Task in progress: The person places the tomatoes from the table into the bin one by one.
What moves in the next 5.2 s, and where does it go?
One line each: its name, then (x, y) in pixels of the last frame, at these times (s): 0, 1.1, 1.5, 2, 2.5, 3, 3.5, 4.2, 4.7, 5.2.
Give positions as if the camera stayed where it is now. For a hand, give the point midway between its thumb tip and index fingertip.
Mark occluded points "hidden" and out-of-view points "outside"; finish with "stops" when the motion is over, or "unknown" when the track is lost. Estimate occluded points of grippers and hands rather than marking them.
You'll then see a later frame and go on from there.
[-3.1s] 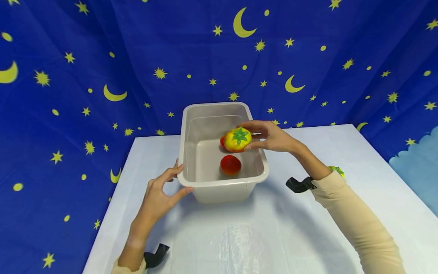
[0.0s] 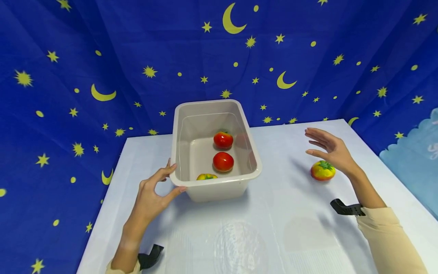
yellow-red tomato with green stem: (323, 170) (323, 170) (323, 170) (323, 170) (326, 169) (325, 170) (322, 169) (311, 165) (304, 164) (299, 159)
right hand: (307, 141) (323, 155) (321, 159) (321, 165) (319, 168) (319, 168) (317, 168) (308, 165) (301, 163) (295, 159)

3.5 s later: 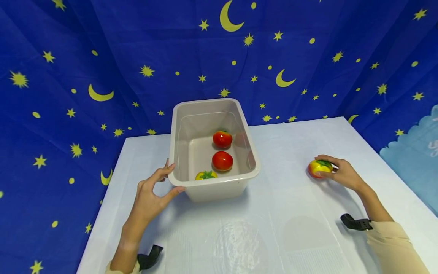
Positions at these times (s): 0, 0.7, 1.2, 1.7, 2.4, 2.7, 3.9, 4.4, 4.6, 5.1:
yellow-red tomato with green stem: (320, 169) (311, 165) (304, 163) (298, 159) (288, 150) (286, 148) (281, 136) (275, 128) (271, 125) (264, 122)
right hand: (317, 166) (307, 163) (300, 161) (295, 157) (284, 149) (281, 147) (276, 134) (270, 128) (266, 125) (259, 122)

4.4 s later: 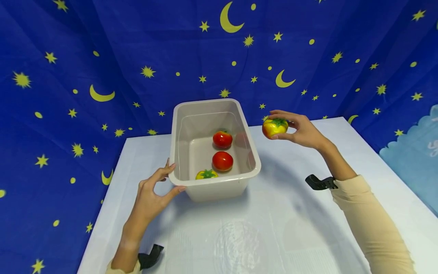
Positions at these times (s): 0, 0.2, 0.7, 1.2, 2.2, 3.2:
yellow-red tomato with green stem: (275, 128) (271, 125) (264, 122) (252, 122) (232, 127) (232, 173)
right hand: (270, 128) (266, 125) (259, 122) (248, 122) (227, 128) (232, 129)

